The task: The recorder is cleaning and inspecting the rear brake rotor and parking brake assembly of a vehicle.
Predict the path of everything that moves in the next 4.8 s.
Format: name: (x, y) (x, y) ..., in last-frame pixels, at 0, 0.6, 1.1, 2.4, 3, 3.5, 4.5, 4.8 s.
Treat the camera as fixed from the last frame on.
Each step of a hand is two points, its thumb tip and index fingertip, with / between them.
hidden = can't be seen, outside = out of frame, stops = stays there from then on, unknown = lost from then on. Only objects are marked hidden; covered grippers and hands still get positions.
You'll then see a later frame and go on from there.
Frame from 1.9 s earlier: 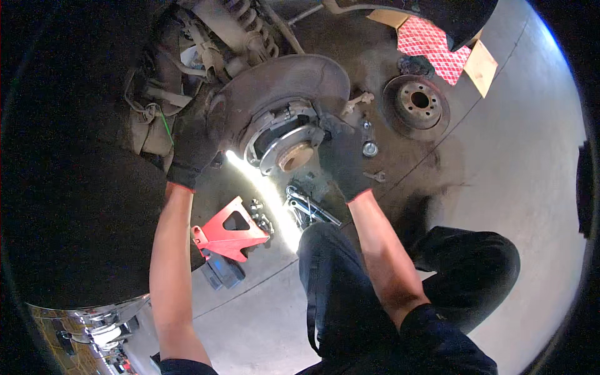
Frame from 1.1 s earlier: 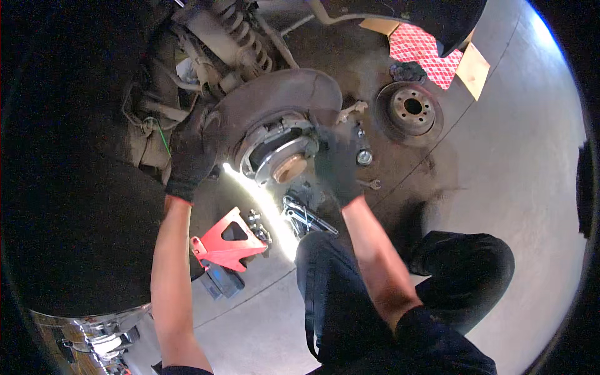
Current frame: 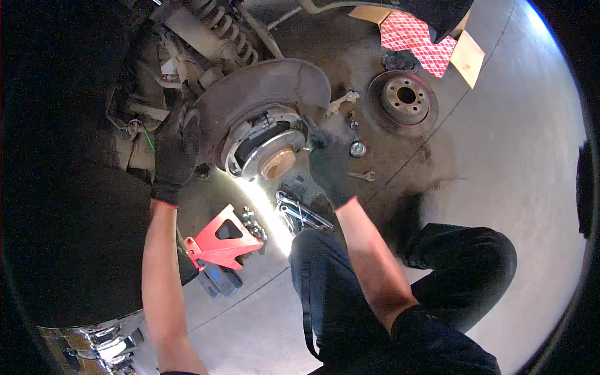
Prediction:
sheet of sandpaper with yellow backing: (308, 131) (308, 130) (311, 134) hidden hidden (304, 148) (304, 118) (295, 123)
left hand: (192, 122)/(186, 105) (193, 122)/(189, 107) (195, 120)/(189, 106) (184, 126)/(181, 106) (183, 124)/(178, 108) (184, 121)/(182, 109) (203, 121)/(197, 101) (207, 121)/(198, 100)
right hand: (311, 138)/(306, 132) (309, 134)/(302, 122) (312, 140)/(305, 135) (292, 151)/(288, 145) (289, 162)/(287, 158) (298, 147)/(292, 146) (302, 133)/(298, 120) (295, 128)/(289, 118)

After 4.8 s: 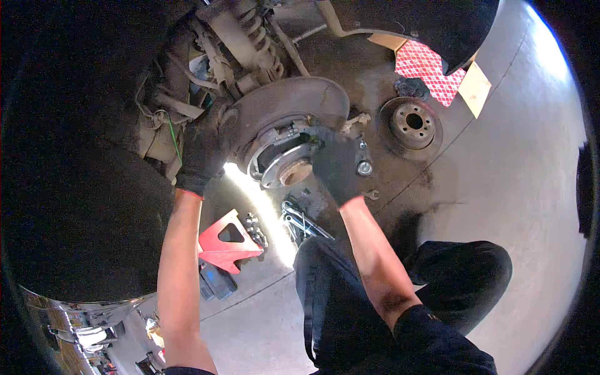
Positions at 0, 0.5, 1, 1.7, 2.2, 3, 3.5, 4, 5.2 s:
sheet of sandpaper with yellow backing: (314, 137) (318, 138) (322, 136) (324, 140) (327, 145) (287, 200) (246, 187) (259, 149) (254, 151)
left hand: (235, 123)/(228, 102) (235, 123)/(228, 99) (235, 122)/(229, 100) (233, 120)/(229, 103) (236, 120)/(228, 99) (247, 117)/(232, 91) (253, 202)/(256, 186) (283, 161)/(252, 147) (294, 160)/(269, 139)
right hand: (314, 141)/(310, 131) (320, 145)/(314, 137) (317, 143)/(316, 132) (323, 143)/(319, 140) (325, 150)/(321, 148) (310, 207)/(301, 197) (281, 185)/(279, 178) (259, 90)/(263, 77) (255, 86)/(262, 70)

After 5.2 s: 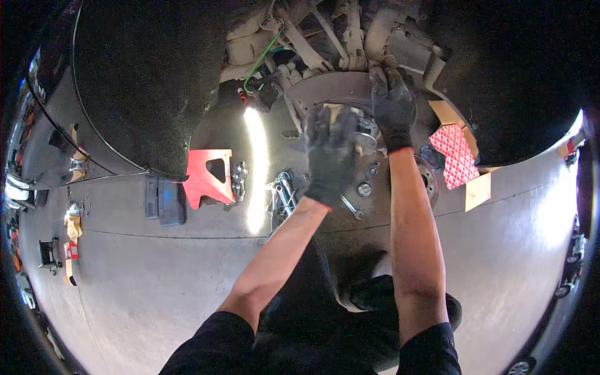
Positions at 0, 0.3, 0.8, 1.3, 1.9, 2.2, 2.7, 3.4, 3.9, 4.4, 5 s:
sheet of sandpaper with yellow backing: (333, 112) (342, 109) (332, 110) (334, 120) (340, 137) (338, 119) (338, 119) (322, 118) (328, 118) (347, 143) (304, 123)
left hand: (355, 142)/(355, 113) (358, 142)/(357, 109) (344, 145)/(337, 108) (336, 139)/(339, 108) (338, 148)/(345, 121) (337, 138)/(340, 109) (340, 135)/(345, 110) (327, 141)/(323, 112) (331, 130)/(322, 118) (318, 144)/(330, 135) (309, 131)/(308, 123)
right hand: (375, 73)/(381, 67) (374, 75)/(382, 66) (366, 78)/(367, 69) (361, 82)/(358, 72) (366, 82)/(364, 71) (368, 84)/(368, 73) (370, 80)/(372, 72) (371, 83)/(374, 71) (371, 80)/(371, 70) (372, 146)/(368, 139) (394, 83)/(389, 76)

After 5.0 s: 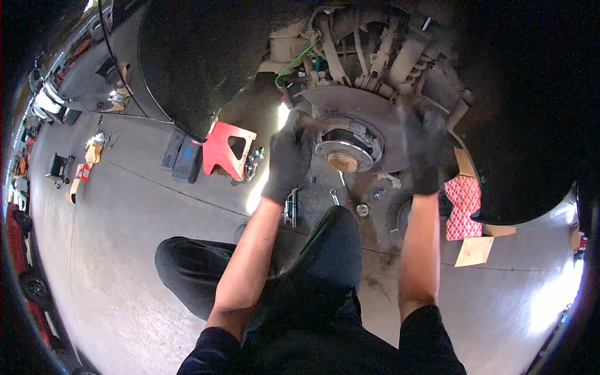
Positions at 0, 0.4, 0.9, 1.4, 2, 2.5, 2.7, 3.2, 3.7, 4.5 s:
sheet of sandpaper with yellow backing: (309, 124) (343, 128) (340, 126) (335, 141) (348, 141) (334, 139) (345, 139) (326, 151) (333, 144) (332, 120)
left hand: (312, 132)/(313, 124) (352, 144)/(343, 120) (336, 132)/(332, 117) (334, 120)/(323, 128) (337, 119)/(327, 127) (326, 119)/(321, 127) (327, 117)/(319, 123) (325, 124)/(313, 129) (324, 124)/(312, 123) (344, 147)/(344, 117)
right hand: (399, 109)/(397, 102) (394, 95)/(403, 89) (342, 137)/(347, 127) (346, 118)/(356, 115) (349, 119)/(356, 123) (344, 121)/(351, 125) (341, 117)/(350, 118) (335, 121)/(343, 125) (337, 119)/(344, 122) (406, 102)/(415, 82)

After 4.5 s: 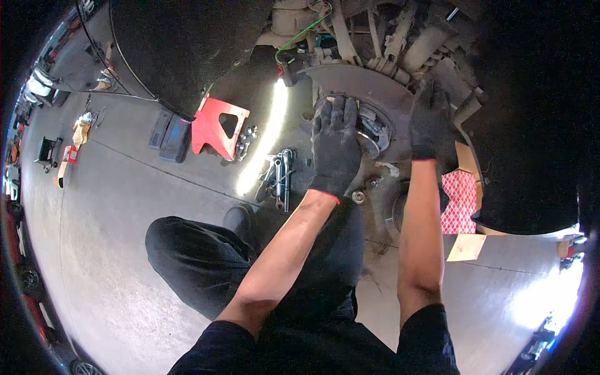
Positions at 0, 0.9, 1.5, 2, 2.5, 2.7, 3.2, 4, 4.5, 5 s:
sheet of sandpaper with yellow backing: (337, 103) (335, 100) (332, 102) (351, 104) (345, 103) (327, 106) (327, 105) (339, 108) (322, 114) (317, 114)
left hand: (348, 134)/(351, 101) (348, 130)/(348, 98) (350, 131)/(345, 100) (357, 137)/(371, 109) (354, 132)/(356, 102) (344, 130)/(339, 97) (345, 123)/(341, 99) (351, 114)/(351, 106) (332, 118)/(332, 109) (327, 111)/(328, 103)
right hand: (419, 92)/(432, 72) (414, 93)/(428, 77) (415, 87)/(423, 84) (412, 87)/(426, 84) (417, 83)/(422, 83) (412, 85)/(422, 83) (413, 91)/(431, 79) (418, 89)/(426, 91) (422, 96)/(432, 81) (422, 94)/(430, 82)

